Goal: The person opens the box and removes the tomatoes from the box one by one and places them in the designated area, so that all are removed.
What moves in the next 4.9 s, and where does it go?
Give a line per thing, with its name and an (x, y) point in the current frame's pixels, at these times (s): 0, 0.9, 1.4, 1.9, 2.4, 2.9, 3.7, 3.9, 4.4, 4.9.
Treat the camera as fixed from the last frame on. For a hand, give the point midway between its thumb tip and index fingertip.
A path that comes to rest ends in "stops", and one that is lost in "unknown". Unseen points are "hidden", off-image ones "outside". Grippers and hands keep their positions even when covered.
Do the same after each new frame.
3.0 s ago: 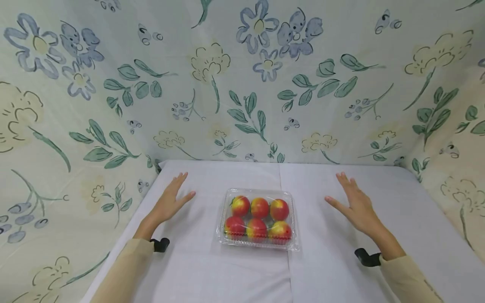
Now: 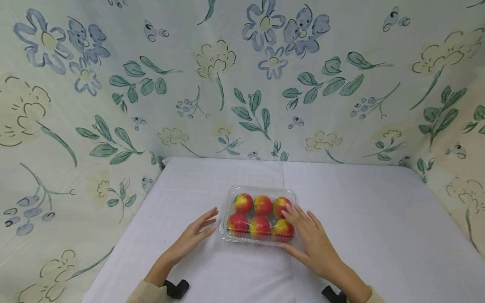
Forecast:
left hand: (219, 219) (222, 226) (223, 228) (225, 230) (226, 231) (225, 235) stops
right hand: (285, 231) (266, 234) (261, 234) (259, 235) (256, 234) (256, 235) (255, 233) (256, 233) (258, 231) (258, 230)

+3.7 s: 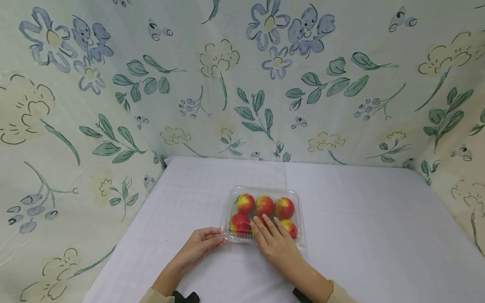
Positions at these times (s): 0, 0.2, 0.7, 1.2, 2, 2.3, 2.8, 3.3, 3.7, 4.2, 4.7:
right hand: (258, 234) (258, 233) (260, 232) (261, 230) (259, 233) (259, 234) (259, 234) (259, 232) (260, 231) (264, 231) (272, 225)

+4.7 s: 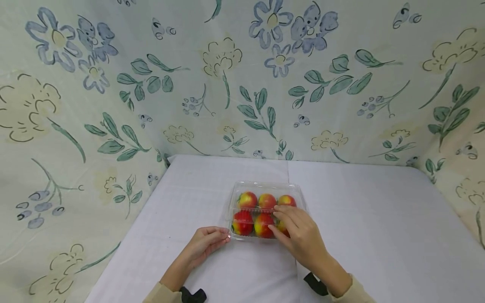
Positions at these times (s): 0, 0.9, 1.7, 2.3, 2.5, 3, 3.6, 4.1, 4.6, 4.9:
clear plastic clamshell box: (266, 211) (265, 209) (266, 207) (266, 205) (266, 205) (266, 203) (266, 201) stops
right hand: (275, 223) (293, 206) (305, 188) (312, 181) (313, 179) (314, 176) (310, 175) (309, 171) (307, 166) (307, 165)

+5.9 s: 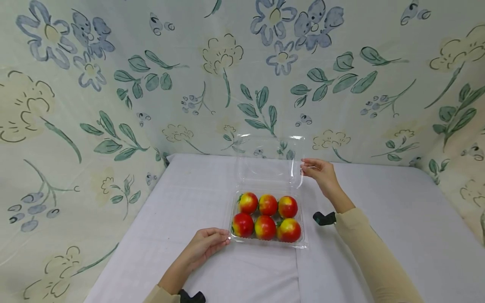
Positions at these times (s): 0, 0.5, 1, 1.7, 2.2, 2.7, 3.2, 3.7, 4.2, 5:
left hand: (231, 236) (231, 237) (231, 237) (231, 237) (231, 237) (230, 237) (231, 236) (230, 236) (224, 225) (221, 214)
right hand: (307, 164) (306, 165) (305, 167) (305, 169) (306, 171) (305, 174) (305, 174) (309, 173) (317, 174) (325, 183)

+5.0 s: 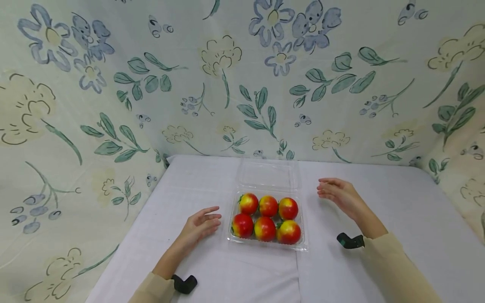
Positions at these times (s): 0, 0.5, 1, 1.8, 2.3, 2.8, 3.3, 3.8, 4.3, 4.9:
left hand: (221, 214) (223, 210) (228, 205) (235, 203) stops
right hand: (324, 183) (323, 190) (317, 196) (302, 219) (297, 226) (294, 229) stops

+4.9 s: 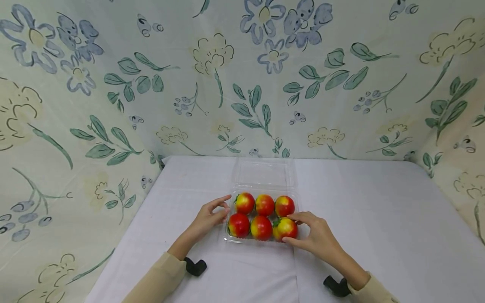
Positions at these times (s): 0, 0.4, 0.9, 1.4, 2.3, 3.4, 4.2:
red and yellow tomato: (287, 229) (287, 228) (288, 226) (289, 224) (289, 223) (302, 207) (309, 200)
right hand: (289, 229) (289, 228) (290, 228) (293, 226) (297, 224) (313, 208) (320, 200)

